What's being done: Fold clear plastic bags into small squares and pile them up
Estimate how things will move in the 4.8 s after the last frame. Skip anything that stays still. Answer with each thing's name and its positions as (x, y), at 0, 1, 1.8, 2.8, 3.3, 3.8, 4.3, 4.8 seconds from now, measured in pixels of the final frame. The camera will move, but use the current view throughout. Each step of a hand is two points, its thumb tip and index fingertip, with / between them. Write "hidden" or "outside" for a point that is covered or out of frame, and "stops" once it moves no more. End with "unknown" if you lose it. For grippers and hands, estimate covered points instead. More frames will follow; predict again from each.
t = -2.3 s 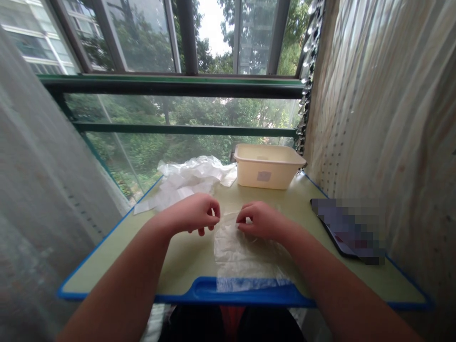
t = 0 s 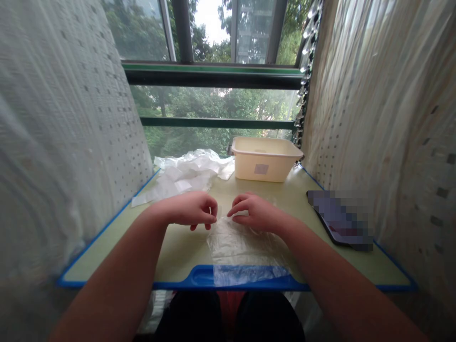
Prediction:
clear plastic bag: (247, 247) (244, 246) (246, 246) (249, 246) (246, 243) (246, 244) (238, 243) (239, 241)
left hand: (213, 221)/(213, 225) (235, 218)/(238, 215) (249, 234)/(253, 232) (241, 239)/(250, 231) (237, 238)/(247, 228) (243, 233)/(244, 231) (236, 222)/(242, 219) (236, 226)/(239, 228)
right hand: (235, 219)/(229, 219) (251, 218)/(246, 212) (251, 218)/(247, 215) (251, 219)/(246, 210) (249, 219)/(245, 213) (251, 212)/(245, 216) (248, 229)/(244, 215) (256, 209)/(252, 199)

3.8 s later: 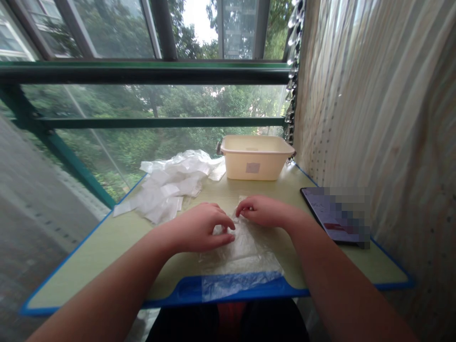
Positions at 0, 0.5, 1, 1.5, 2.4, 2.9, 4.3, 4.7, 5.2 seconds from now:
clear plastic bag: (238, 250) (229, 249) (231, 246) (230, 246) (228, 246) (229, 245) (229, 238) (230, 246) (226, 244)
left hand: (233, 238)/(235, 236) (226, 226)/(233, 222) (226, 231)/(230, 233) (236, 223)/(238, 219) (225, 230)/(229, 230) (225, 227)/(232, 215) (225, 229)/(234, 211) (236, 220)/(241, 203) (224, 210)/(232, 210)
right hand: (243, 214)/(237, 218) (239, 233)/(235, 218) (248, 210)/(245, 200) (243, 198)/(246, 193) (246, 210)/(234, 198) (249, 212)/(235, 197) (244, 207)/(238, 198) (251, 229)/(238, 205) (258, 226)/(237, 211)

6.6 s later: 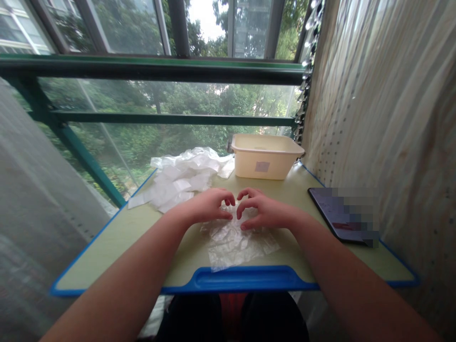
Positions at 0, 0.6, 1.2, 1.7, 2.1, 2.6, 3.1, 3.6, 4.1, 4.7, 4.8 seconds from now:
clear plastic bag: (237, 238) (237, 237) (237, 232) (238, 231) (239, 230) (237, 226) (242, 221) (243, 221) (242, 220) (244, 216) (243, 214)
left hand: (232, 218)/(234, 208) (228, 222)/(231, 205) (229, 231)/(220, 206) (229, 227)/(219, 206) (229, 215)/(217, 205) (226, 209)/(222, 208) (239, 208)/(233, 206) (235, 204)/(233, 206) (232, 208)/(232, 205) (236, 205)/(236, 202) (233, 203)/(234, 201)
right hand: (243, 228)/(239, 220) (244, 218)/(239, 214) (245, 220)/(241, 209) (248, 226)/(239, 211) (249, 227)/(241, 209) (250, 223)/(244, 187) (249, 214)/(249, 210) (252, 217)/(246, 209) (250, 214)/(246, 208) (251, 208)/(247, 205) (252, 208)/(245, 201)

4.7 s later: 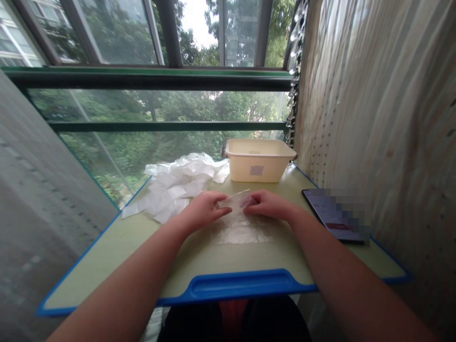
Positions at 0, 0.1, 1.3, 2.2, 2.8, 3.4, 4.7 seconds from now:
clear plastic bag: (239, 219) (238, 218) (237, 216) (241, 228) stops
left hand: (230, 209)/(230, 206) (228, 207)/(229, 205) (227, 209)/(233, 212) (238, 230)/(237, 223) (237, 247)/(242, 218) (236, 235)/(241, 226) (231, 229)/(234, 224)
right hand: (246, 211)/(242, 208) (246, 211)/(240, 205) (248, 205)/(239, 209) (252, 224)/(247, 228) (255, 234)/(246, 228) (249, 242)/(246, 229) (252, 237)/(244, 222)

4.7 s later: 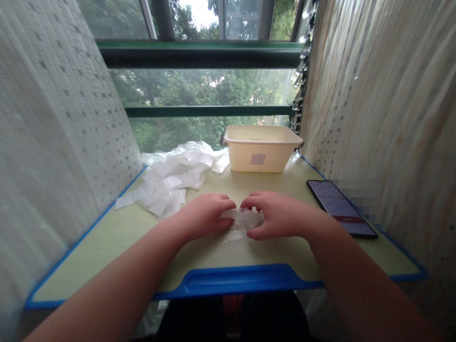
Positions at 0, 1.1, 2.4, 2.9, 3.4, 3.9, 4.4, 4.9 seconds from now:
clear plastic bag: (241, 223) (238, 221) (229, 227) (229, 230) (237, 230) (234, 231) (246, 235) (255, 235)
left hand: (230, 222)/(233, 217) (233, 224)/(237, 214) (212, 231)/(214, 234) (215, 229)/(224, 226) (211, 236)/(233, 226) (210, 249)/(213, 213) (245, 272)/(249, 227) (249, 235)/(246, 229)
right hand: (252, 232)/(244, 216) (250, 219)/(244, 215) (248, 240)/(244, 236) (248, 243)/(236, 233) (255, 238)/(246, 230) (266, 244)/(255, 232) (268, 248)/(261, 234) (278, 245)/(270, 242)

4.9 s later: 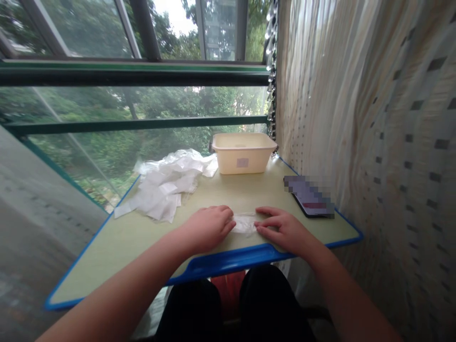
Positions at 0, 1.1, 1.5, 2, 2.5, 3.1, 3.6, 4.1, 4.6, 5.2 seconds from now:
clear plastic bag: (242, 223) (249, 223) (243, 224) (234, 227) (231, 244) (239, 236) (248, 226) (248, 229) (248, 231) (245, 236)
left hand: (238, 223)/(236, 220) (239, 223)/(244, 223) (233, 241)/(248, 234) (239, 220)/(233, 211) (252, 229)/(243, 225) (256, 212)/(248, 210) (251, 200)/(246, 199) (252, 201)/(247, 200) (253, 201)/(247, 197) (249, 202)/(253, 193)
right hand: (260, 228)/(255, 228) (259, 229)/(254, 225) (261, 225)/(255, 224) (262, 227)/(255, 225) (260, 229)/(253, 225) (260, 213)/(261, 203) (255, 203)/(252, 203) (258, 204)/(255, 201) (255, 204)/(250, 206) (251, 210)/(259, 187)

